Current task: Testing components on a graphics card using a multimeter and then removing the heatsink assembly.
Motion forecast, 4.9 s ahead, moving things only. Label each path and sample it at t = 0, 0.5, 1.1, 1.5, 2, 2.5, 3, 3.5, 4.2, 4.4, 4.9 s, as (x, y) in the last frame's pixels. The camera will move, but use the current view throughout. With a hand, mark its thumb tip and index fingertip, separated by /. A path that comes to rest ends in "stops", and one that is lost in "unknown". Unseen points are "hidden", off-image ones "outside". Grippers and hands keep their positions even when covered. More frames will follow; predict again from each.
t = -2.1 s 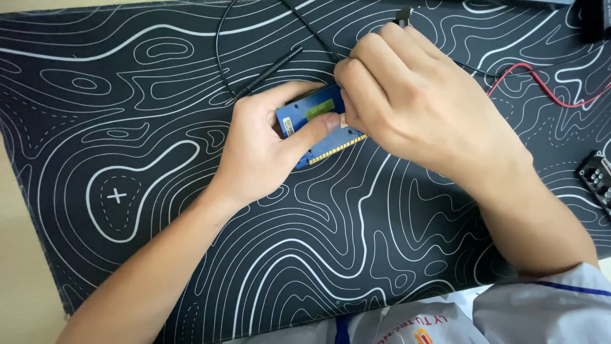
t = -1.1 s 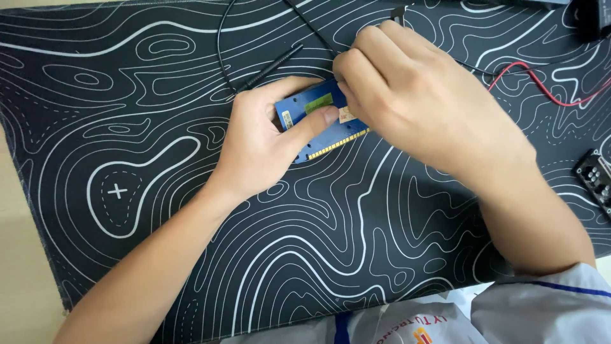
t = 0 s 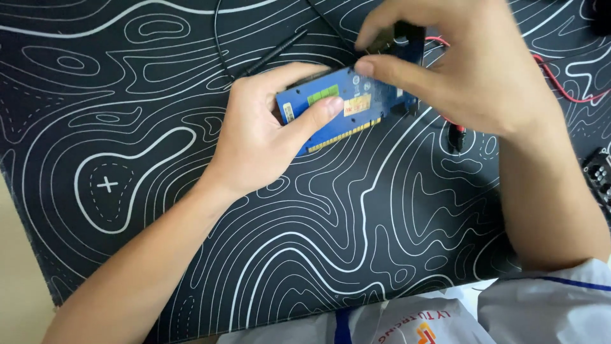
blue graphics card: (351, 97) (341, 81) (344, 81) (345, 78) (345, 76) (337, 66) (337, 69) (343, 77) (364, 72) stops
left hand: (338, 102)/(342, 79) (328, 84)/(333, 68) (327, 81)/(339, 71) (326, 83)/(343, 71) (317, 97)/(342, 75) (314, 68)/(321, 54) (318, 68)/(334, 77) (327, 79)/(337, 68) (316, 92)/(301, 115) (319, 89)/(304, 113) (315, 105)/(334, 112)
right hand: (357, 57)/(363, 49) (317, 111)/(323, 123) (311, 110)/(311, 119) (306, 112)/(314, 126) (305, 108)/(311, 128) (314, 113)/(324, 122) (311, 124)/(306, 120) (319, 112)/(318, 119) (306, 116)/(320, 130) (306, 114)/(324, 130) (313, 117)/(325, 133)

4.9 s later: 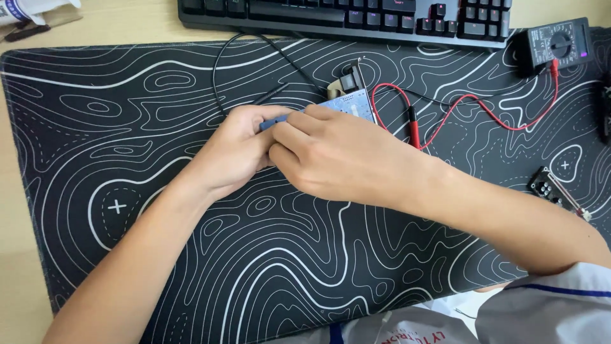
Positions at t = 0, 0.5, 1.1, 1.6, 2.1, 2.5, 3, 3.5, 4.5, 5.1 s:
blue graphics card: (330, 107) (323, 111) (318, 112) (321, 120) (315, 120) (315, 121) (318, 124) (318, 125) (320, 129) (316, 146)
left hand: (295, 135)/(309, 140) (298, 126)/(313, 135) (299, 117)/(300, 132) (297, 114)/(310, 126) (296, 116)/(314, 114) (298, 115)/(316, 118) (301, 117)/(316, 126) (302, 119)/(316, 124) (303, 121)/(318, 120) (305, 137)/(320, 141)
right hand: (292, 143)/(303, 156) (293, 147)/(299, 155) (298, 147)/(301, 157) (305, 156)/(294, 151) (307, 157)/(306, 138) (328, 136)/(327, 132) (326, 133)/(336, 135) (332, 133)/(341, 143) (330, 137)/(344, 145) (327, 158)/(339, 171)

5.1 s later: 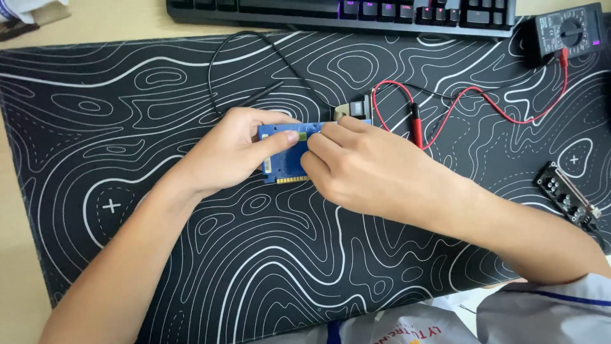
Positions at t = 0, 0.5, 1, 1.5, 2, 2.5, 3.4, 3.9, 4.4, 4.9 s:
blue graphics card: (309, 143) (308, 145) (314, 148) (310, 148) (312, 141) (314, 140) (314, 132) (315, 133) (313, 132) (306, 138)
left hand: (297, 135)/(314, 137) (299, 133)/(312, 142) (300, 135)/(319, 131) (299, 133)/(312, 133) (299, 131)/(311, 135) (298, 125)/(312, 134) (298, 123)/(313, 123) (296, 122)/(314, 122) (295, 119)/(310, 123) (294, 135)/(290, 149)
right hand: (320, 155)/(334, 169) (321, 154)/(333, 171) (324, 157)/(343, 148) (324, 163)/(336, 154) (336, 144)/(335, 171) (342, 155)/(333, 147) (327, 142)/(335, 148) (328, 144)/(335, 152) (334, 146)/(326, 141) (319, 157)/(322, 157)

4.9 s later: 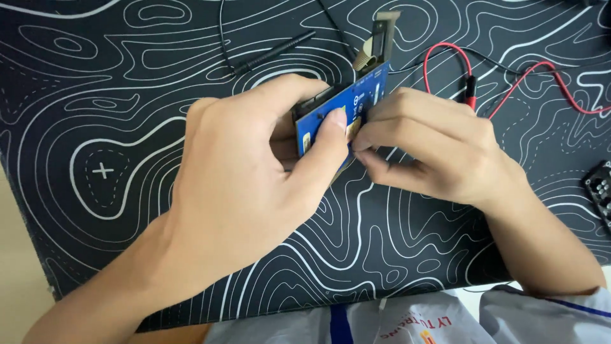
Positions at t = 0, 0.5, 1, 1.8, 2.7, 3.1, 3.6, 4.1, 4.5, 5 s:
blue graphics card: (347, 117) (344, 136) (344, 133) (357, 128) (356, 127) (355, 126) (357, 131) (352, 154) (344, 159) (355, 162)
left hand: (339, 115)/(328, 132) (330, 107)/(315, 148) (333, 98)/(335, 123) (336, 106)/(346, 110) (335, 106)/(345, 109) (335, 104)/(342, 100) (346, 110)/(353, 111) (340, 130)/(321, 132) (340, 134)/(329, 115) (345, 145)/(353, 105)
right hand: (357, 140)/(361, 141) (358, 156)/(361, 145) (359, 142)/(362, 147) (368, 145)/(381, 160) (366, 148)/(370, 144) (359, 147)/(401, 126) (351, 102)/(353, 99) (331, 109)/(337, 115) (351, 107)/(332, 108) (333, 114)/(350, 134)

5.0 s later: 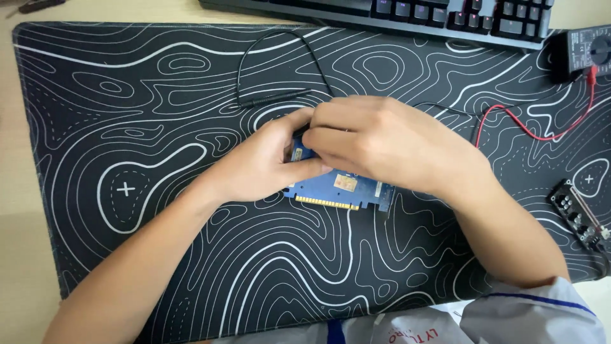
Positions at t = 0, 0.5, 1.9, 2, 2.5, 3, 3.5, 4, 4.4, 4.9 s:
blue graphics card: (340, 178) (335, 185) (330, 180) (331, 180) (330, 189) (329, 191) (349, 183) (343, 158) (332, 109) (356, 121)
left hand: (332, 164)/(338, 132) (333, 166)/(332, 145) (327, 160)/(328, 146) (335, 160)/(324, 152) (325, 167)/(321, 170) (329, 164)/(313, 172) (347, 165)/(324, 168) (341, 154)/(337, 147) (330, 145)/(312, 101) (309, 163)/(319, 119)
right hand: (320, 138)/(334, 153) (321, 144)/(327, 147) (329, 146)/(329, 144) (331, 146)/(330, 145) (341, 151)/(335, 151) (342, 142)/(333, 153) (332, 145)/(344, 150) (323, 122)/(326, 121) (316, 149)/(334, 134) (350, 198)/(375, 178)

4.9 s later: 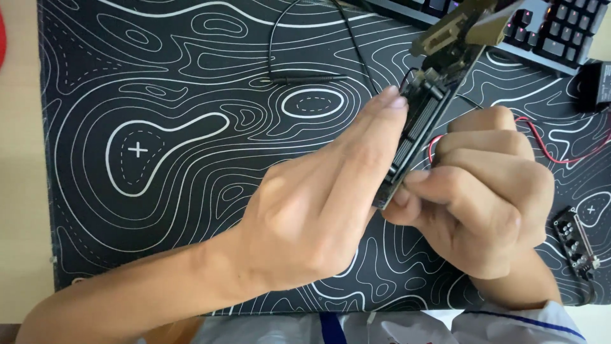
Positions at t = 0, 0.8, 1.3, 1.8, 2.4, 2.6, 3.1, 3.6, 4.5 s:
blue graphics card: (426, 115) (402, 105) (399, 113) (395, 164) (389, 164) (388, 166) (398, 165) (429, 188) (368, 172)
left hand: (375, 151)/(396, 105) (374, 147)/(381, 98) (380, 143)/(379, 101) (383, 172)/(387, 149) (364, 135)/(378, 136) (364, 137)/(378, 139) (373, 128)/(385, 138) (428, 205)/(420, 169) (389, 178)/(393, 113)
right hand: (397, 194)/(419, 178) (393, 150)/(419, 130) (389, 155)/(411, 137) (392, 183)/(410, 126) (382, 195)/(407, 150) (369, 203)/(397, 130) (377, 203)/(402, 131) (440, 241)/(392, 192) (410, 161)/(362, 181)

